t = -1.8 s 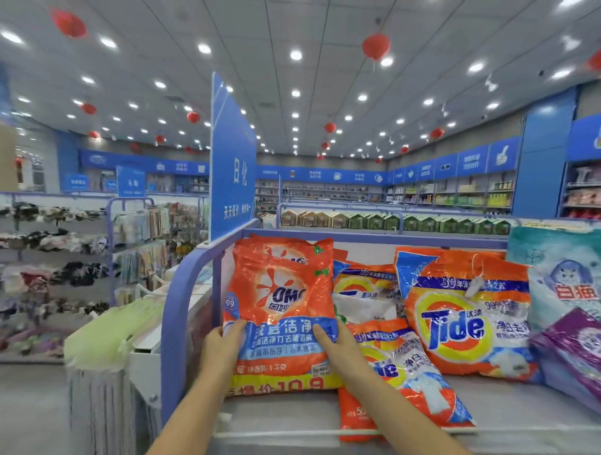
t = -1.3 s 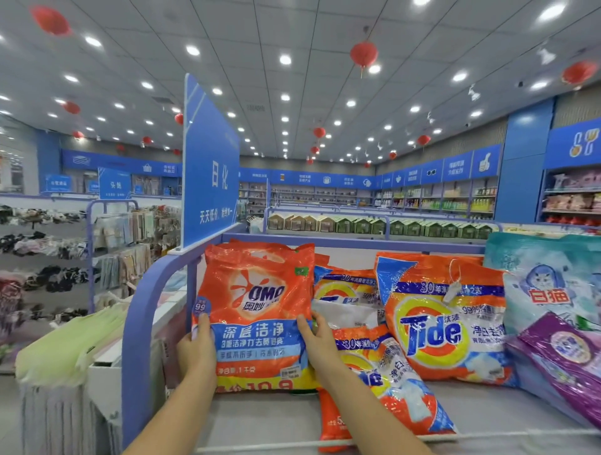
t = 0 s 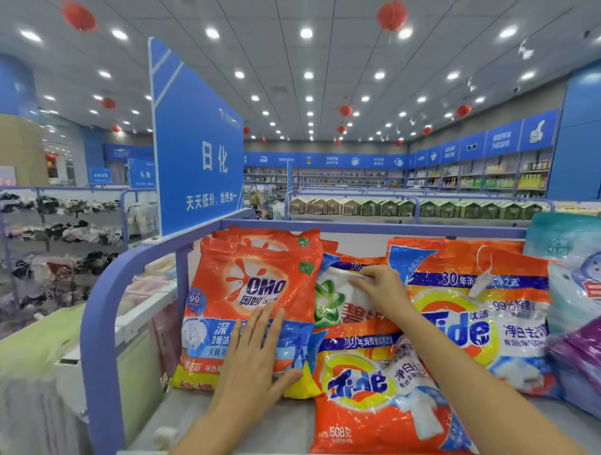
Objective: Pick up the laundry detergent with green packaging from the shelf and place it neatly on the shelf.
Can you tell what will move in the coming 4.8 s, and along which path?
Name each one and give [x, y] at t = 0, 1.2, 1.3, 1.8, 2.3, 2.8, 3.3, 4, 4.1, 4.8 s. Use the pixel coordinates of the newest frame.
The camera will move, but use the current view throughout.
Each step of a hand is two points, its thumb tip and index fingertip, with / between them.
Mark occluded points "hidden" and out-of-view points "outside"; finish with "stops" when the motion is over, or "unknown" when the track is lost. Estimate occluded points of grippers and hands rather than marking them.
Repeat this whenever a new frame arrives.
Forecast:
green and white Ariel detergent bag: [346, 302] [435, 339] [491, 370] outside hidden hidden outside outside outside outside
left hand: [301, 357]/[278, 306] [412, 410]/[394, 340] [456, 397]/[427, 361] outside unknown
right hand: [348, 278]/[354, 290] [444, 244]/[458, 249] [491, 263]/[510, 253] unknown

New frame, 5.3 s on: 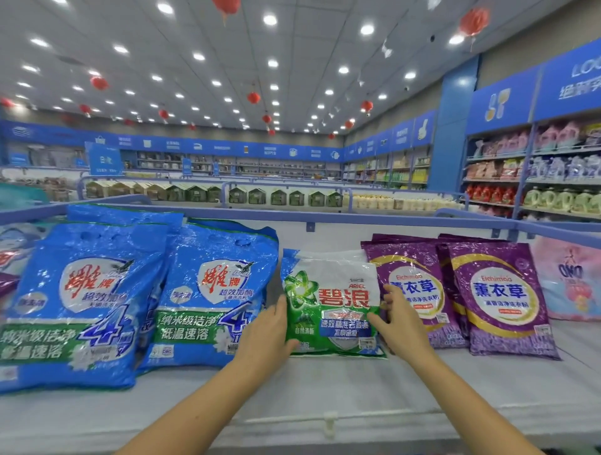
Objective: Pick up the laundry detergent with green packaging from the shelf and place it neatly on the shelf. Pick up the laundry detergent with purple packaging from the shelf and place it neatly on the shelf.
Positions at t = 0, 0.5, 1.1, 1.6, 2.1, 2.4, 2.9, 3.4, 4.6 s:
left hand: [302, 329]/[284, 284] [149, 376]/[119, 326] outside outside outside outside outside outside outside
right hand: [363, 313]/[378, 287] [187, 356]/[187, 320] outside outside outside outside outside outside outside

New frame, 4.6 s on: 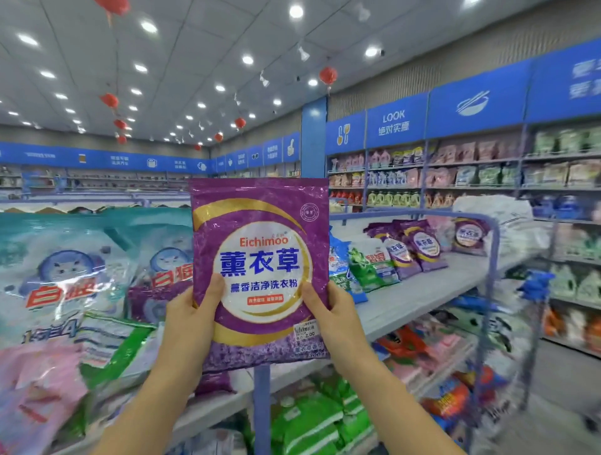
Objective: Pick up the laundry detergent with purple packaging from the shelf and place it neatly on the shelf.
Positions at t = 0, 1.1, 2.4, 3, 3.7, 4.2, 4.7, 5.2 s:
purple Eichimoo lavender detergent bag: [262, 272] [457, 241] [400, 254] stops
left hand: [219, 273]/[231, 282] [450, 235]/[455, 240] [418, 268]/[405, 259] [419, 273]/[403, 266] [498, 250]/[493, 244] [524, 251]/[515, 241] [497, 251]/[485, 243] [489, 248]/[476, 242]
right hand: [300, 285]/[292, 283] [489, 249]/[479, 251] [425, 257]/[418, 250] [430, 262]/[427, 252] [507, 247]/[504, 240] [516, 243]/[515, 239] [479, 239]/[481, 235] [487, 233]/[485, 235]

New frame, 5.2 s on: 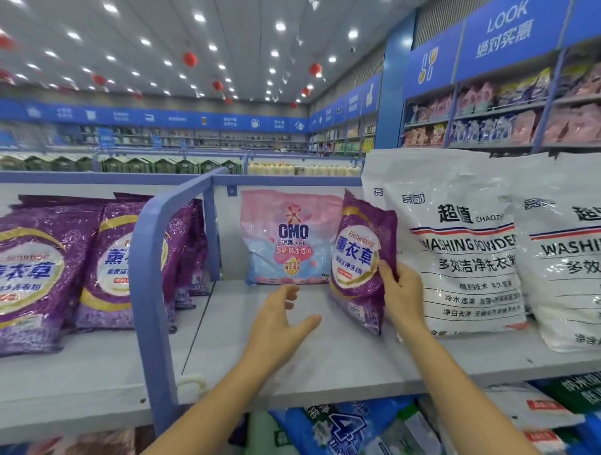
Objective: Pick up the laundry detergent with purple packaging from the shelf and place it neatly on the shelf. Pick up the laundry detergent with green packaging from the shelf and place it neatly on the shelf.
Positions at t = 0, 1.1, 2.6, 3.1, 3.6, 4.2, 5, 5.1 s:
purple Eichimoo lavender detergent bag: [362, 261] [337, 293] outside [27, 266] [96, 287] [88, 283] [0, 304] [0, 304]
left hand: [319, 312]/[300, 282] [338, 354]/[321, 301] outside [43, 318]/[37, 288] [85, 327]/[85, 300] [79, 338]/[73, 278] outside outside
right hand: [381, 259]/[372, 266] [345, 205]/[358, 178] outside [82, 292]/[100, 268] [137, 301]/[168, 284] [123, 308]/[165, 284] outside outside

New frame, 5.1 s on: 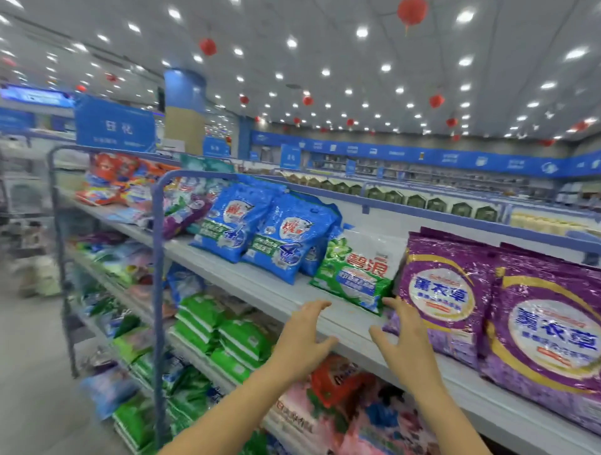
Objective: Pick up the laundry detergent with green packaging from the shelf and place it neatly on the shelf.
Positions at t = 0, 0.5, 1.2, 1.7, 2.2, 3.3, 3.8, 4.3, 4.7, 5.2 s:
green and white Ariel detergent bag: hidden hidden [158, 209] [158, 209] [152, 202] [157, 173] [153, 179] [141, 181] [132, 185] [139, 193]
left hand: [330, 326]/[323, 290] [125, 269]/[119, 242] [105, 229]/[106, 213] [144, 223]/[145, 221] [142, 183]/[146, 185] [135, 163]/[142, 166] [126, 155]/[137, 165] [119, 160]/[118, 172] [110, 166]/[118, 176] [118, 172]/[120, 181]
right hand: [362, 325]/[372, 297] [142, 264]/[162, 235] [122, 217]/[130, 203] [154, 215]/[153, 204] [149, 188]/[152, 187] [164, 149]/[161, 158] [163, 170]/[164, 179] [158, 161]/[152, 169] [128, 193]/[131, 194] [141, 188]/[156, 186]

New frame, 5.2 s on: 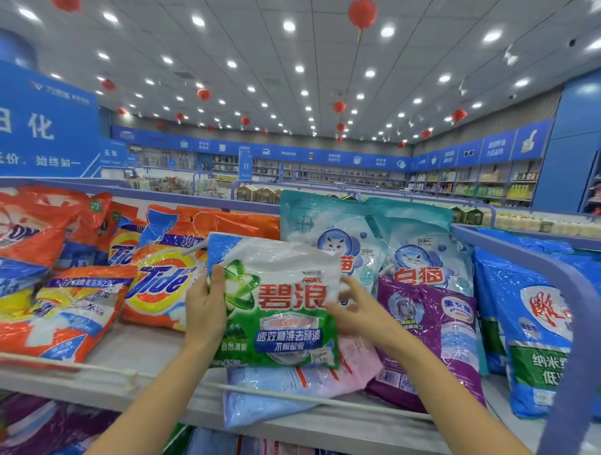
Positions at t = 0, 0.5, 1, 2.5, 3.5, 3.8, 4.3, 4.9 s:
green and white Ariel detergent bag: [275, 302] [301, 308] [297, 310] outside outside outside outside outside
left hand: [221, 261]/[233, 286] [246, 263]/[256, 283] [269, 350]/[262, 313] outside outside outside outside outside
right hand: [320, 298]/[326, 277] [349, 249]/[343, 260] [337, 318]/[337, 307] outside outside outside outside outside

